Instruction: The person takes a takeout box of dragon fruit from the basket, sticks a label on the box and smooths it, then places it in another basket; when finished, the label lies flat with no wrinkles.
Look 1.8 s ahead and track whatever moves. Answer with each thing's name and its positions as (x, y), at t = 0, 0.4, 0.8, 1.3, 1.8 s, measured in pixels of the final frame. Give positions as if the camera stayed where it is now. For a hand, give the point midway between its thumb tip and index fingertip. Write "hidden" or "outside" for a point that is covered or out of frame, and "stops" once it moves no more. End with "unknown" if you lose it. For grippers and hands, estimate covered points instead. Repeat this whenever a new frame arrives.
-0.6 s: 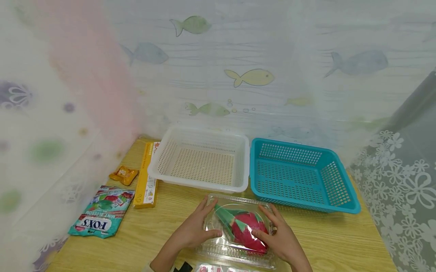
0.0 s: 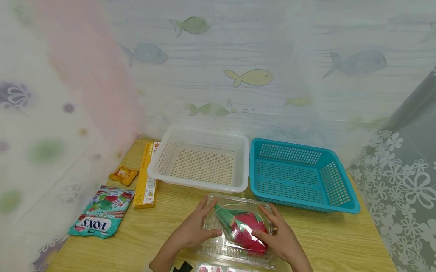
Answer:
left hand: (218, 214) (214, 210) (203, 206) (191, 211) (188, 224)
right hand: (253, 217) (258, 215) (265, 214) (276, 220) (280, 235)

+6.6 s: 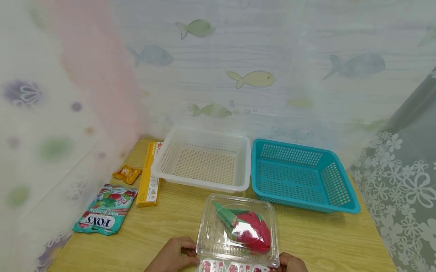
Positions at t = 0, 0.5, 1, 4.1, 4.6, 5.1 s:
left hand: (199, 258) (199, 258) (199, 261) (198, 261) (196, 265) (197, 268)

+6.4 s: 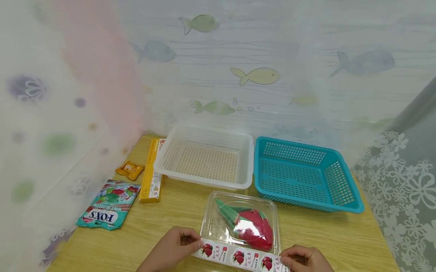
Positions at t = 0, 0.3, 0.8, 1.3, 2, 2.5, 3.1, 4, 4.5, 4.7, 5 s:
strip of dragon fruit labels: (241, 258) (243, 243) (243, 221) (243, 210) (243, 205) (242, 201) (241, 200) (238, 203) (240, 204) (243, 205) (245, 205)
single dragon fruit label sticker: (214, 252) (215, 237) (218, 212) (219, 200) (220, 193) (221, 183) (225, 175) (230, 174) (235, 176) (237, 176) (241, 177)
left hand: (201, 243) (204, 229) (207, 205) (208, 192) (210, 184) (214, 172) (222, 163) (230, 162) (236, 164) (239, 164) (242, 165)
right hand: (278, 257) (278, 242) (277, 225) (275, 218) (274, 214) (270, 218) (261, 228) (253, 238) (259, 216) (258, 203) (253, 189)

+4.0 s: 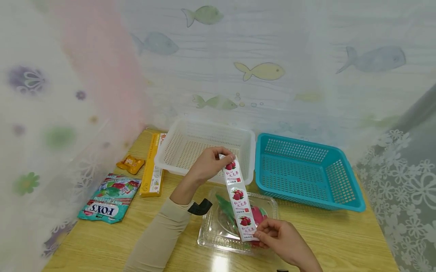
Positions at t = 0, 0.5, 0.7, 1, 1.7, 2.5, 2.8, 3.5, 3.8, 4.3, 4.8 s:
strip of dragon fruit labels: (239, 199) (241, 201) (244, 202) (246, 202) (247, 206) (248, 201) (247, 200) (246, 197) (246, 197) (244, 196) (242, 192)
single dragon fruit label sticker: (232, 171) (236, 173) (239, 173) (243, 174) (245, 179) (248, 175) (249, 173) (250, 171) (248, 171) (248, 170) (245, 165)
left hand: (232, 159) (237, 160) (240, 161) (244, 162) (249, 166) (239, 167) (237, 174) (245, 189) (247, 189) (247, 186) (244, 180)
right hand: (254, 235) (260, 213) (259, 200) (254, 186) (248, 179) (250, 177) (250, 175) (251, 172) (250, 172) (252, 172) (256, 179)

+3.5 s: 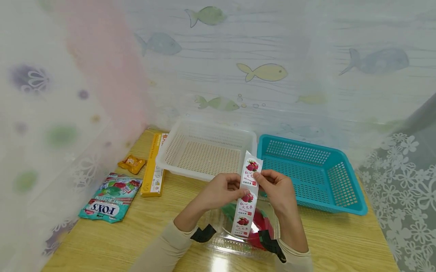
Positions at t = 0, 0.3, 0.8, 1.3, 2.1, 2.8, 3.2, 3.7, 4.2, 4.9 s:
left hand: (247, 191) (248, 190) (248, 187) (246, 181) (249, 183) (250, 186) (251, 187) (249, 186) stops
right hand: (253, 173) (252, 174) (253, 173) (258, 181) (255, 183) stops

